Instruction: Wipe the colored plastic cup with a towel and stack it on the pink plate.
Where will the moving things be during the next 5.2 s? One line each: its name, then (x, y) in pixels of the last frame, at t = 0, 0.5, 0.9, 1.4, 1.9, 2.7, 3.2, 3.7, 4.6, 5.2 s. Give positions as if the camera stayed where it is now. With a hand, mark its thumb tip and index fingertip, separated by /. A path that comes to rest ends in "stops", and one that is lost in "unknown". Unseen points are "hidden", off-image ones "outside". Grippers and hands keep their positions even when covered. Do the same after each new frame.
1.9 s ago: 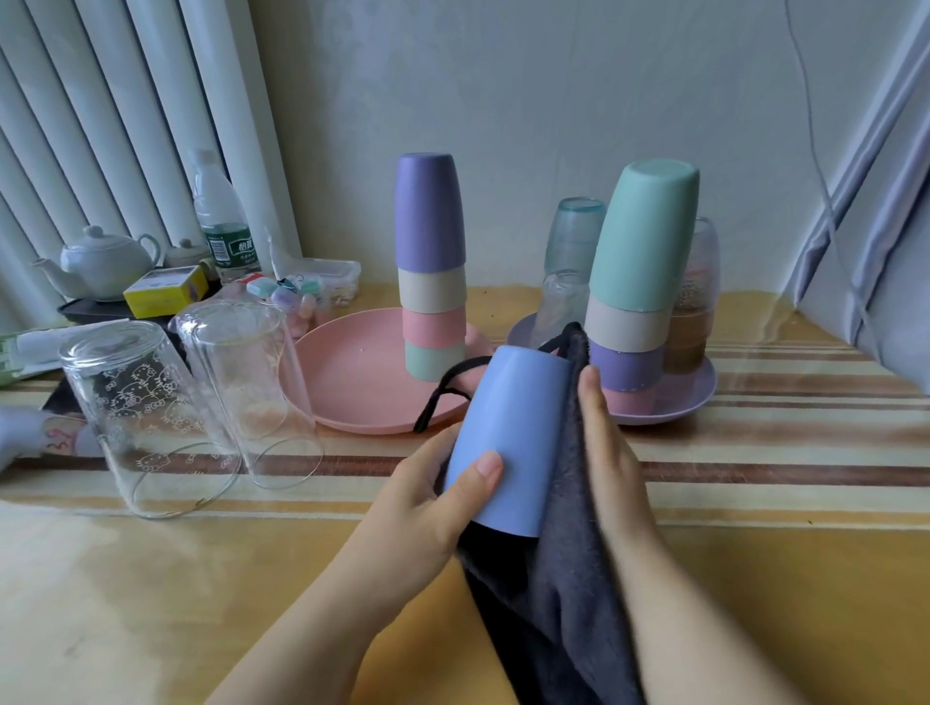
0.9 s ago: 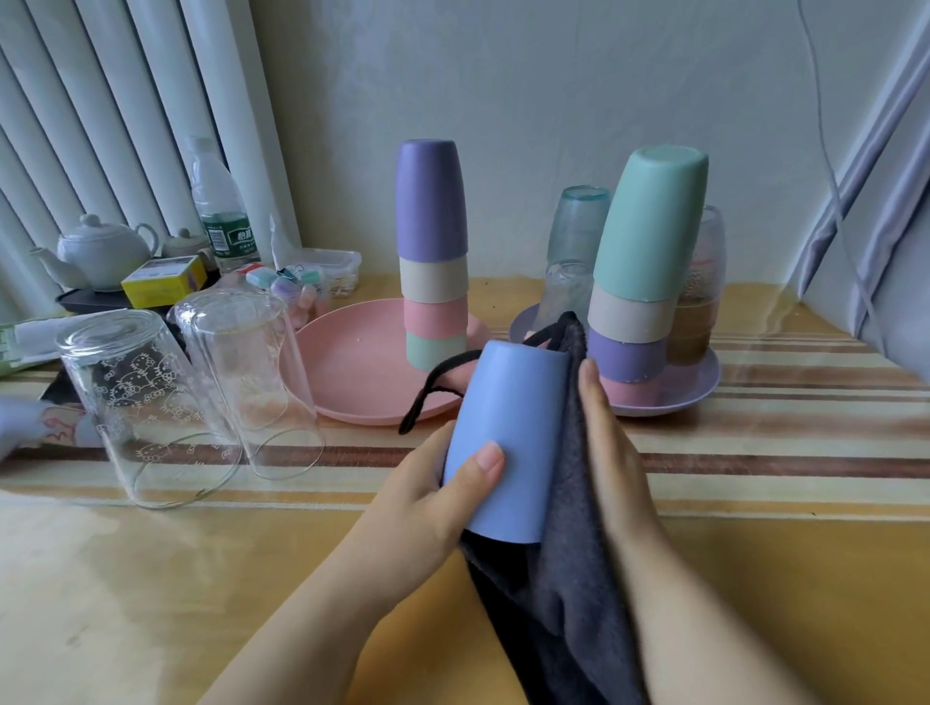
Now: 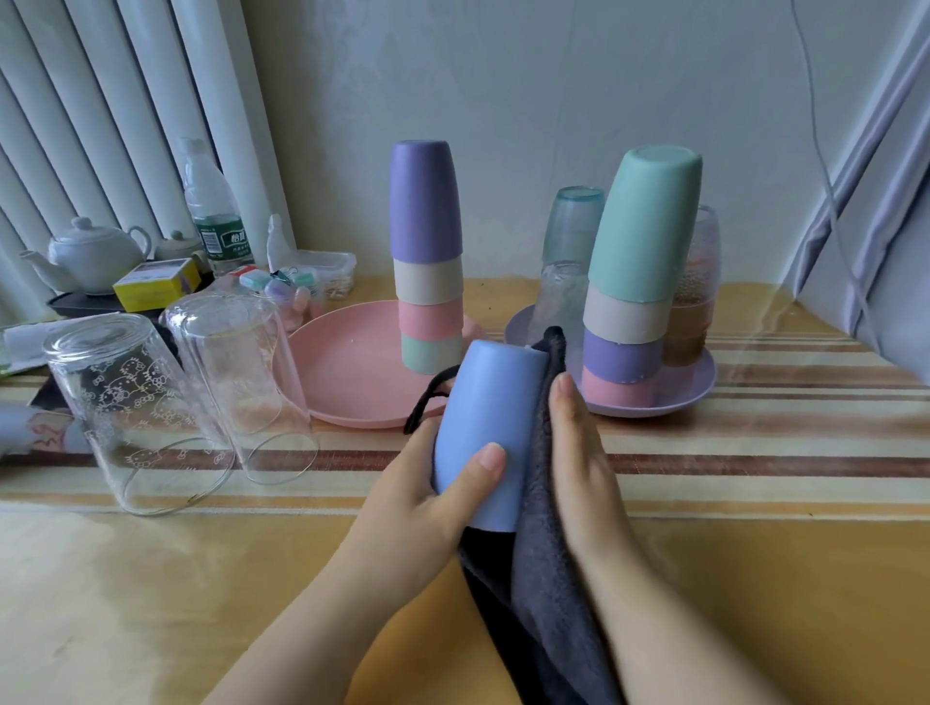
blue plastic cup: (490, 433) (485, 415) (481, 420) (487, 410) (486, 427) (464, 407) (452, 390) (420, 398) (416, 71) (419, 150)
dark gray towel: (539, 564) (535, 553) (526, 562) (533, 552) (536, 561) (512, 556) (517, 552) (517, 556) (503, 531) (503, 530)
left hand: (507, 455)/(498, 425) (431, 381)/(448, 427) (498, 459)/(489, 427) (444, 416)/(491, 412) (501, 457)/(501, 432) (499, 450)/(473, 423) (476, 450)/(450, 410) (471, 447)/(409, 422) (449, 117)/(385, 79) (454, 190)/(393, 161)
right hand: (544, 372)/(525, 359) (538, 377)/(507, 353) (540, 384)/(520, 349) (526, 372)/(480, 374) (546, 376)/(528, 343) (515, 389)/(501, 345) (501, 405)/(455, 413) (500, 412)/(485, 430) (509, 412)/(497, 382) (504, 415)/(496, 390)

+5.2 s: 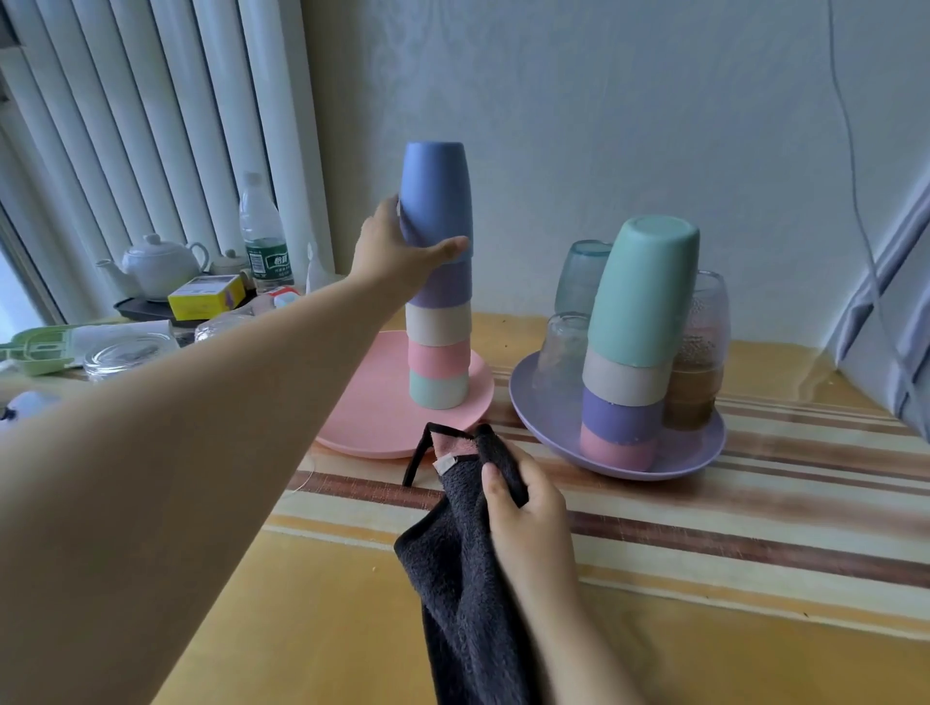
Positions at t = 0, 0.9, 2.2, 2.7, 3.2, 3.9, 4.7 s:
mint green plastic cup: (644, 291) (645, 291) (591, 208) (422, 427) (475, 478) (456, 439) (459, 480)
dark gray towel: (465, 581) (480, 624) (461, 573) (471, 572) (509, 613) (471, 591) (497, 619)
left hand: (465, 241)/(414, 209) (669, 358)/(609, 308) (627, 290)/(549, 221) (452, 501)/(410, 427) (483, 575)/(479, 477) (451, 482)/(447, 431) (434, 516)/(480, 478)
right hand: (484, 464)/(477, 439) (497, 473)/(492, 467) (498, 457)/(491, 435) (523, 426)/(519, 391) (561, 426)/(555, 390) (513, 449)/(528, 398) (530, 436)/(471, 450)

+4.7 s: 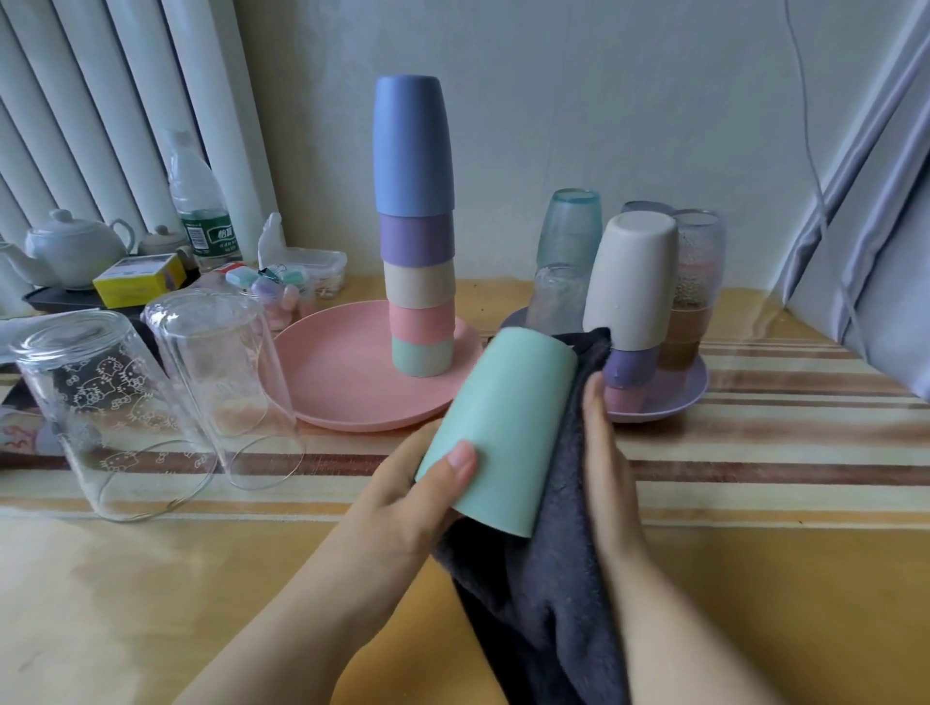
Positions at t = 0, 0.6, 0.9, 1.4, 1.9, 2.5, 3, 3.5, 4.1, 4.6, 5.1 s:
mint green plastic cup: (500, 430) (444, 380) (436, 410) (495, 426) (433, 409) (460, 404) (483, 426) (486, 400) (521, 466) (509, 432) (413, 403)
dark gray towel: (549, 567) (494, 545) (501, 563) (530, 564) (490, 565) (514, 550) (531, 559) (522, 547) (574, 573) (546, 576) (517, 539)
left hand: (477, 471)/(512, 429) (436, 402)/(422, 378) (466, 445)/(458, 410) (467, 430)/(489, 445) (437, 424)/(435, 408) (411, 393)/(428, 429) (488, 459)/(499, 432) (413, 397)/(442, 426) (471, 482)/(522, 473) (475, 451)/(508, 446) (466, 462)/(394, 409)
right hand: (558, 381)/(497, 403) (494, 394)/(480, 347) (495, 407)/(482, 356) (547, 355)/(511, 365) (493, 416)/(465, 384) (526, 390)/(525, 355) (550, 380)/(533, 349) (539, 377)/(519, 361) (574, 366)/(538, 383) (573, 393)/(550, 387) (544, 395)/(522, 397)

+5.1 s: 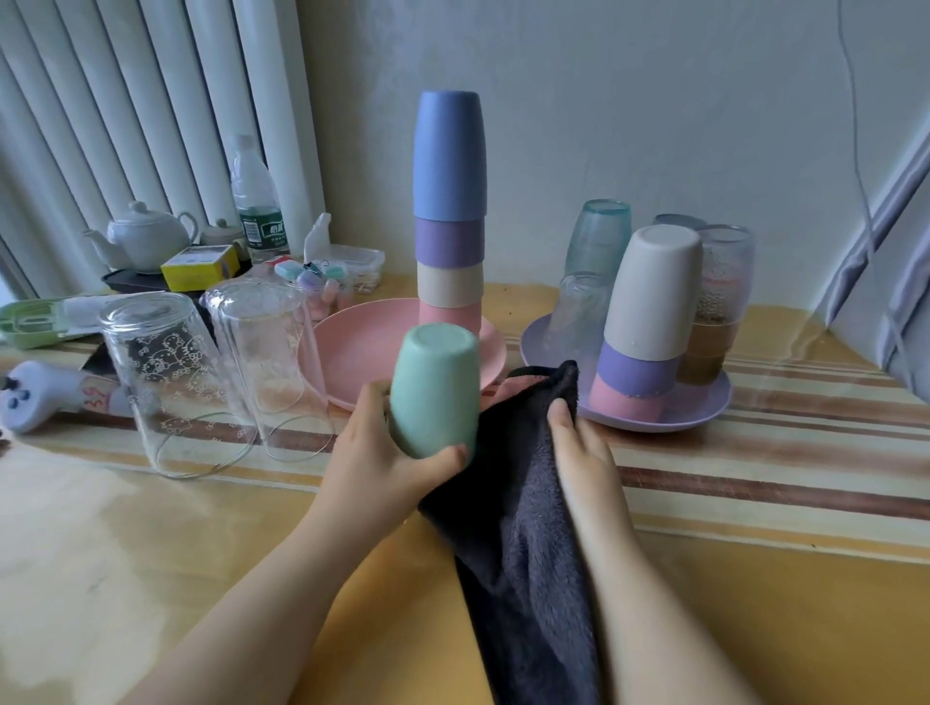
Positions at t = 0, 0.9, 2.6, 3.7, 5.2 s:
mint green plastic cup: (434, 394) (386, 303) (392, 312) stops
off-white plastic cup: (652, 292) (652, 292) (664, 287) (672, 249) (485, 384)
dark gray towel: (523, 531) (509, 529) (503, 596) (513, 584) (517, 532)
left hand: (479, 452)/(417, 398) (414, 335)/(356, 315) (695, 321)/(629, 282) (706, 279)/(642, 239) (453, 397)/(480, 391)
right hand: (558, 396)/(539, 398) (562, 400)/(540, 404) (582, 418)/(577, 426) (583, 418)/(571, 426) (518, 404)/(477, 398)

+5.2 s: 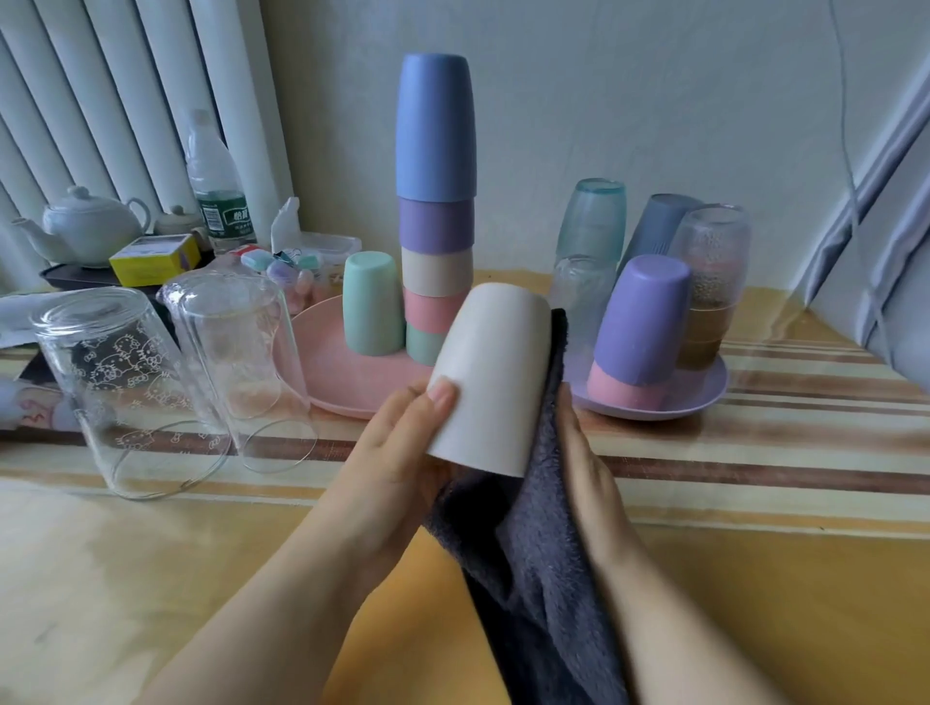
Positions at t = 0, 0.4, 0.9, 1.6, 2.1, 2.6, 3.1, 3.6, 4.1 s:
off-white plastic cup: (493, 379) (471, 377) (518, 409) (467, 370) (518, 398) (462, 350) (514, 400) (453, 345) (472, 384)
dark gray towel: (535, 541) (509, 545) (558, 548) (506, 539) (551, 541) (506, 532) (556, 541) (511, 533) (520, 544)
left hand: (459, 397)/(481, 386) (501, 389)/(460, 374) (511, 428)/(529, 412) (500, 417)/(463, 365) (482, 426)/(518, 410) (437, 364)/(447, 349) (506, 438)/(530, 430) (421, 370)/(425, 360) (497, 424)/(487, 395)
right hand: (527, 400)/(481, 396) (513, 402)/(524, 333) (582, 387)/(577, 347) (512, 400)/(516, 351) (584, 390)/(574, 362) (494, 398)/(496, 345) (578, 362)/(578, 347) (505, 396)/(495, 357) (507, 387)/(521, 327)

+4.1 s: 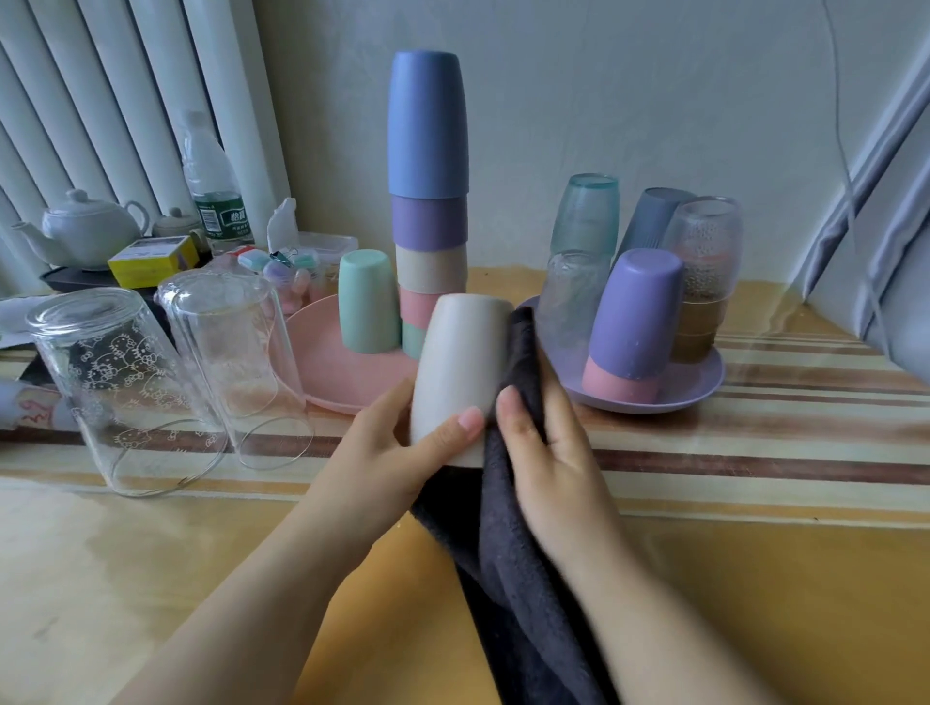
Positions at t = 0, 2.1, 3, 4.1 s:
off-white plastic cup: (462, 378) (487, 400) (446, 379) (350, 215)
dark gray towel: (509, 535) (542, 542) (510, 540) (501, 515)
left hand: (486, 417)/(478, 389) (482, 424)/(493, 414) (462, 413)/(454, 381) (380, 231)/(321, 227)
right hand: (496, 380)/(509, 320) (542, 379)/(524, 376) (507, 386)/(496, 368) (510, 399)/(497, 405)

